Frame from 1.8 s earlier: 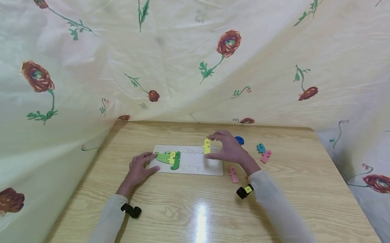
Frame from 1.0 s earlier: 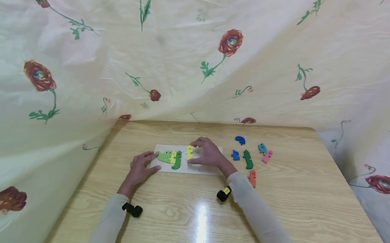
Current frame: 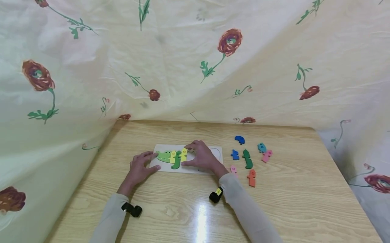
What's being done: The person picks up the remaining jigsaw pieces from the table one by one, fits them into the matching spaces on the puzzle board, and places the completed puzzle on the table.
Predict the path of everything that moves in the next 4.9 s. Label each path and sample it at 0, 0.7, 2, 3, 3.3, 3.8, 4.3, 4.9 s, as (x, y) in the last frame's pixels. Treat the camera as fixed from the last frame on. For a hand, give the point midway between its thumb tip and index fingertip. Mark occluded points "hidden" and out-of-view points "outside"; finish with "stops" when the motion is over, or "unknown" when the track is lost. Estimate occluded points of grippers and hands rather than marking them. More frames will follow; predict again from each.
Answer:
right hand: (189, 157) (188, 158) (188, 159) (192, 152) (203, 150) (232, 154) (260, 164) (262, 175)

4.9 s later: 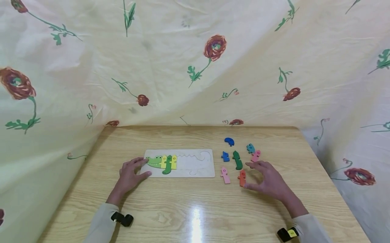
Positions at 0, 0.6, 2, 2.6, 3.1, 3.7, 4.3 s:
orange puzzle piece: (243, 178) (243, 178) (243, 178) (243, 178) (244, 177) (236, 170) (218, 159)
right hand: (251, 175) (251, 179) (249, 180) (249, 180) (251, 179) (243, 171) (225, 160)

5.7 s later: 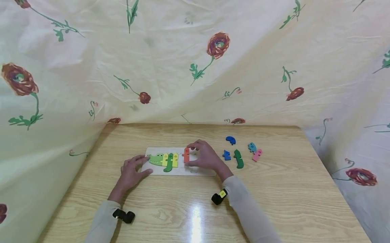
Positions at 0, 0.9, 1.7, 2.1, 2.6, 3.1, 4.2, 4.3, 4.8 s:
orange puzzle piece: (186, 155) (181, 159) stops
right hand: (192, 156) (186, 160) (186, 160) (186, 161) (186, 161) (187, 160) (217, 157) (220, 158) (232, 163)

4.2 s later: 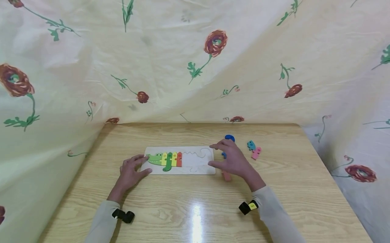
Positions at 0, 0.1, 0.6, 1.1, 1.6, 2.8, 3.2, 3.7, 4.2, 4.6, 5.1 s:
light pink puzzle piece: (227, 176) (227, 176) (227, 176) (227, 176) (227, 176) (225, 171) (225, 168) (219, 164) (209, 159) (200, 155) (195, 155)
right hand: (216, 156) (218, 157) (231, 162) (233, 170) (231, 172) (230, 173) (230, 169) (225, 166) (216, 159) (207, 156) (200, 156)

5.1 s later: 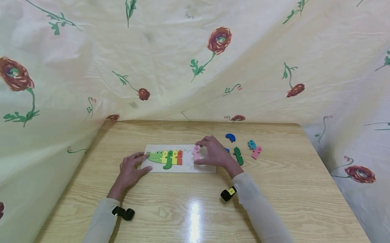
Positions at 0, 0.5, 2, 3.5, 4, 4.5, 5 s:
light pink puzzle piece: (197, 153) (190, 153) (184, 157) stops
right hand: (201, 154) (194, 154) (189, 158) (201, 150) (227, 148) (252, 148) (265, 151)

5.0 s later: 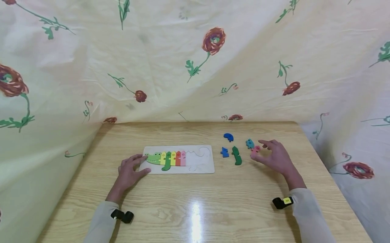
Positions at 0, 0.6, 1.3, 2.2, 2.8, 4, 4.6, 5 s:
bright pink puzzle piece: (255, 151) (255, 151) (255, 151) (258, 151) (256, 149) (223, 146) (207, 147) (197, 151)
right hand: (262, 149) (264, 151) (262, 152) (264, 152) (262, 150) (229, 147) (212, 148) (203, 152)

